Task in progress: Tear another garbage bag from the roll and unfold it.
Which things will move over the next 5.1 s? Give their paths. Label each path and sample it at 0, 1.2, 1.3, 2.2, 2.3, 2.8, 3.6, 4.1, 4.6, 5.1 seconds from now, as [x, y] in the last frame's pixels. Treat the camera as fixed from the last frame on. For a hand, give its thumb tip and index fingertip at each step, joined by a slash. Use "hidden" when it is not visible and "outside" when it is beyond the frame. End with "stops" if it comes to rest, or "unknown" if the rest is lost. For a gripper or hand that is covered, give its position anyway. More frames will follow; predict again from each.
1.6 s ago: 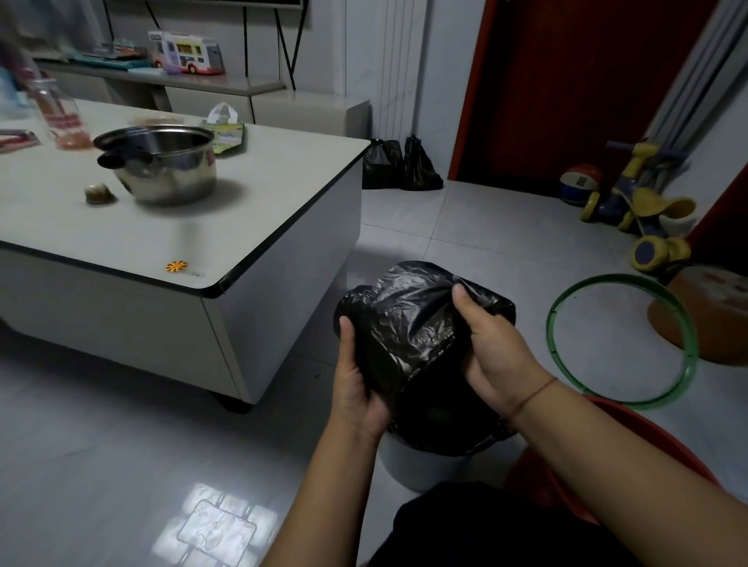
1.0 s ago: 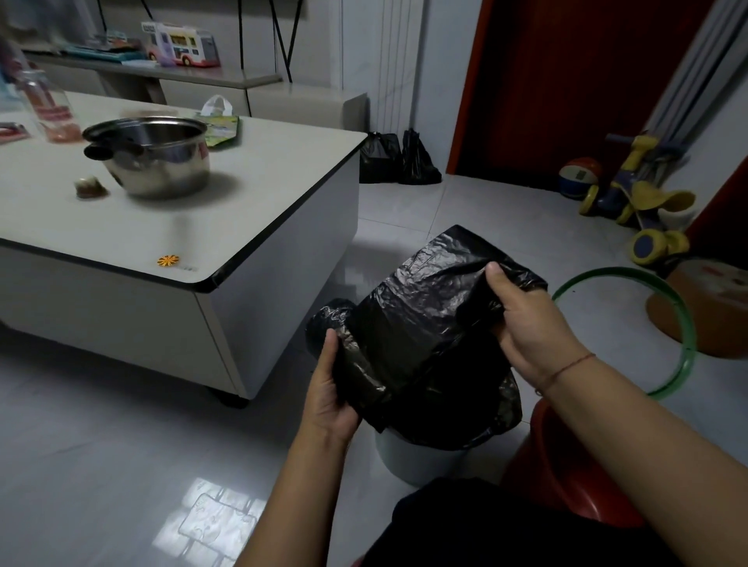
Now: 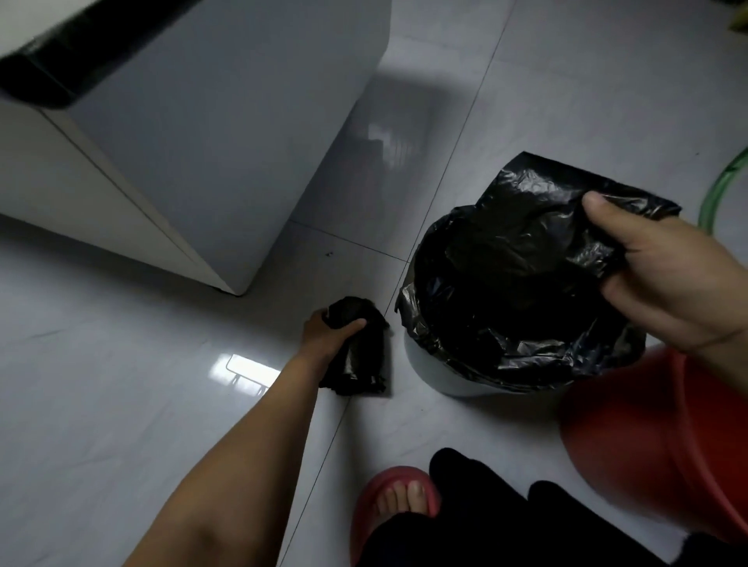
black garbage bag: [549, 240] outside outside outside hidden outside hidden outside hidden outside
left hand: [368, 321]/[343, 316] outside unknown

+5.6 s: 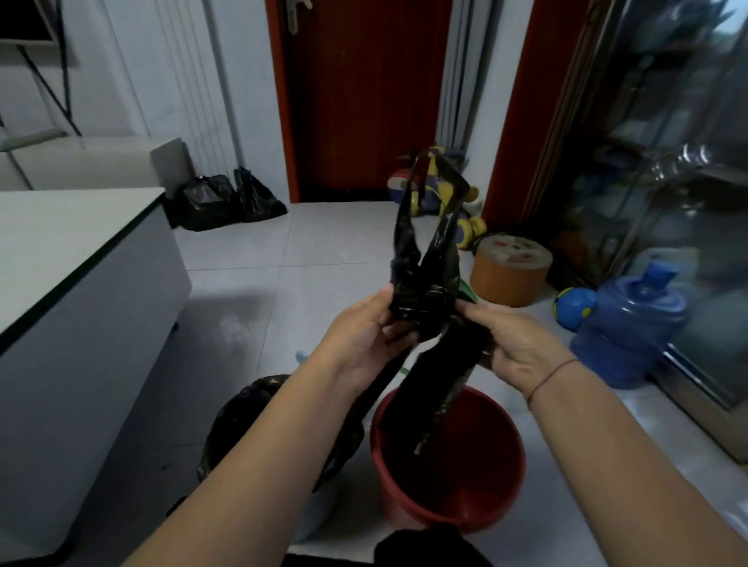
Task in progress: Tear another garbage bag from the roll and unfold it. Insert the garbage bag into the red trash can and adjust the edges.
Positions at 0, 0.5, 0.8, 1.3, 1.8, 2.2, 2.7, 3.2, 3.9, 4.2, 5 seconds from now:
black garbage bag: [430, 327] [525, 393] [483, 419] [462, 440] [464, 433] [470, 455] [458, 478] [464, 456] [454, 471] [448, 466] [444, 470]
left hand: [394, 286]/[411, 289] [459, 347]/[473, 356] [442, 372]/[454, 380] [399, 374]/[396, 390] [399, 383]/[395, 388] [420, 453]/[401, 430] [410, 505]/[377, 421] [371, 491]/[358, 433] [376, 420]/[372, 434] [359, 422]/[361, 437] [358, 441]/[373, 450]
right hand: [447, 301]/[444, 306] [563, 310]/[526, 343] [487, 394]/[488, 395] [514, 432]/[507, 442] [545, 426]/[527, 420] [514, 458]/[514, 431] [502, 526]/[514, 444] [522, 511]/[527, 444] [523, 428]/[521, 453] [530, 431]/[516, 458] [536, 449]/[508, 458]

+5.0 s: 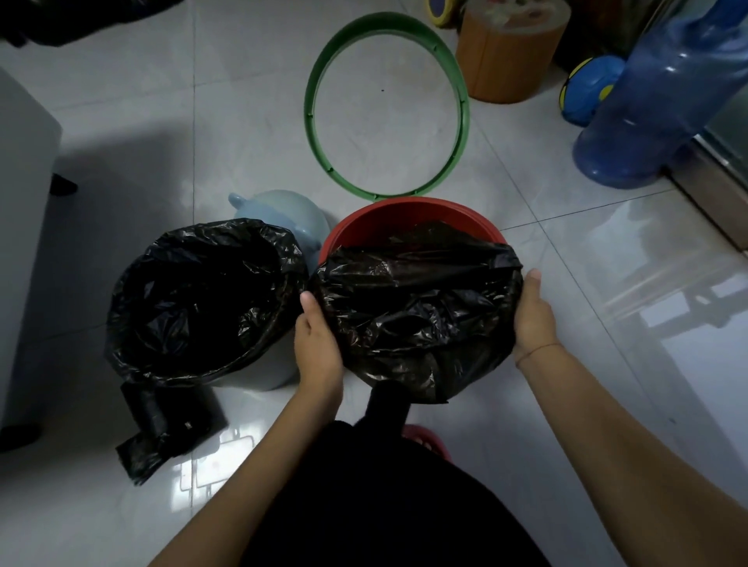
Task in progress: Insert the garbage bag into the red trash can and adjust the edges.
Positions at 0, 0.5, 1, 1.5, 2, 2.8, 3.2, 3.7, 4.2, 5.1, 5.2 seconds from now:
black garbage bag: [417, 310] [418, 311] [426, 310] [425, 309] [418, 281] [430, 292] [426, 294] [420, 308] [423, 297] [432, 300] [432, 299]
left hand: [303, 293]/[329, 298] [318, 317]/[349, 338] [306, 283]/[287, 275] [373, 260]/[354, 252] [345, 208]/[346, 220] [373, 195]/[373, 221] [366, 188]/[368, 216] [366, 207]/[355, 225] [358, 212]/[353, 209] [368, 221]/[382, 220] [364, 218]/[379, 215]
right hand: [531, 269]/[495, 283] [520, 296]/[486, 307] [561, 231]/[524, 245] [463, 242]/[471, 259] [468, 197]/[464, 210] [509, 200]/[489, 229] [516, 230]/[493, 238] [511, 224]/[503, 245] [503, 213]/[488, 217] [497, 222]/[470, 237] [496, 223]/[470, 237]

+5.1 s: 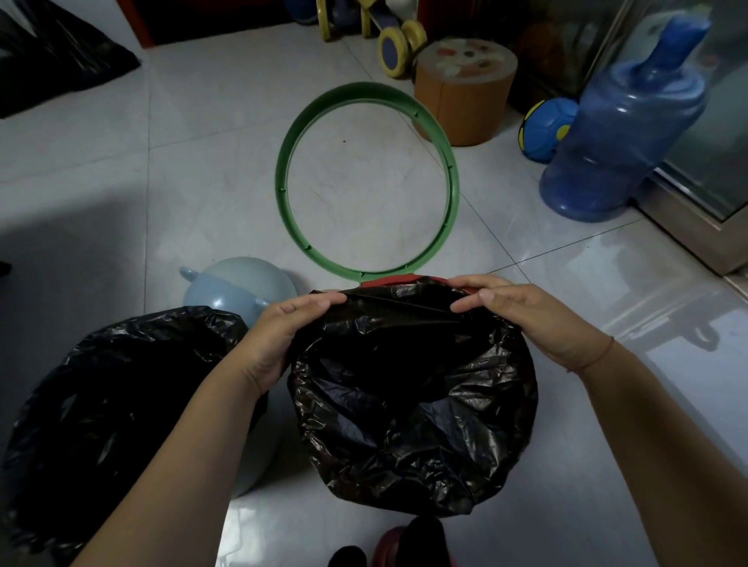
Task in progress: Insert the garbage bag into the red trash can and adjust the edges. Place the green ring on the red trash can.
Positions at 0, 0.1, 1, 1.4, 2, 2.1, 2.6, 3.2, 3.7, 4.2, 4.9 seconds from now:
black garbage bag: [413, 395] [413, 394] [414, 386] [415, 385] [426, 377] [426, 378] [425, 383] [432, 383] [442, 368] [391, 343] [391, 343]
left hand: [330, 303]/[346, 298] [324, 301]/[342, 292] [337, 273]/[362, 285] [321, 281]/[357, 304] [344, 338]/[340, 310] [345, 340]/[339, 312] [346, 346]/[342, 314] [346, 349]/[341, 313] [357, 354]/[345, 317] [265, 258]/[278, 266] [229, 225]/[286, 223]
right hand: [476, 295]/[448, 310] [476, 297]/[448, 310] [487, 260]/[436, 284] [495, 267]/[448, 303] [377, 445]/[380, 446] [386, 423]/[389, 449] [395, 299]/[387, 306] [386, 348]/[391, 375] [339, 402]/[337, 389] [475, 183]/[450, 217] [546, 151]/[468, 184]

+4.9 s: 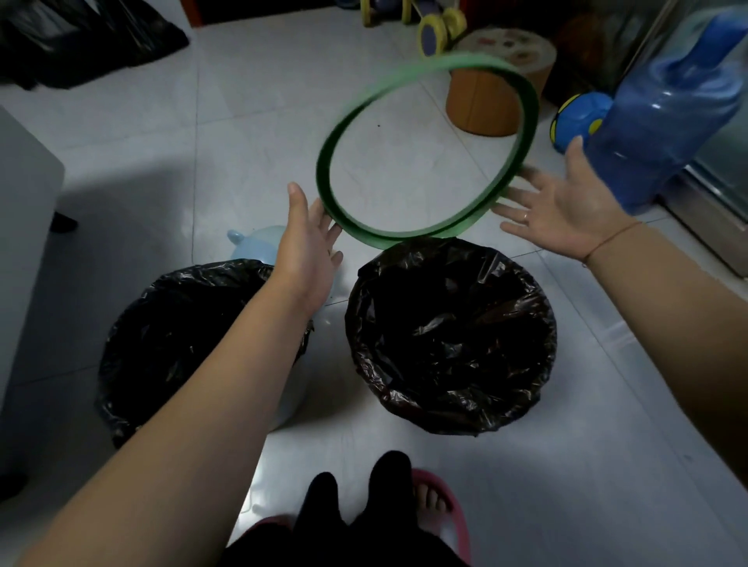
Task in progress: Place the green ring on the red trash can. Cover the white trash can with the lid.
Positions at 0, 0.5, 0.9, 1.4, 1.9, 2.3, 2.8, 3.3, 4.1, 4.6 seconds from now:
green plastic ring: [427, 152] [452, 320] [447, 327] [420, 298] [428, 307] stops
light blue domed lid: [262, 247] [262, 247] [262, 247] [262, 247] [262, 247] [262, 247] [254, 237] [147, 157] [179, 333] [183, 343]
left hand: [294, 184]/[336, 189] [348, 281]/[354, 277] [357, 311]/[344, 289] [327, 260]/[335, 256] [217, 207]/[215, 216] [239, 236]/[238, 224] [211, 222]/[210, 217] [21, 109]/[7, 111] [68, 314]/[53, 324] [81, 322]/[71, 328]
right hand: [572, 137]/[498, 165] [529, 263]/[496, 275] [537, 280]/[511, 279] [500, 253]/[489, 252] [281, 254]/[296, 247] [289, 272]/[308, 267] [292, 247]/[296, 242] [182, 80]/[207, 93] [223, 250]/[232, 253] [221, 265]/[229, 263]

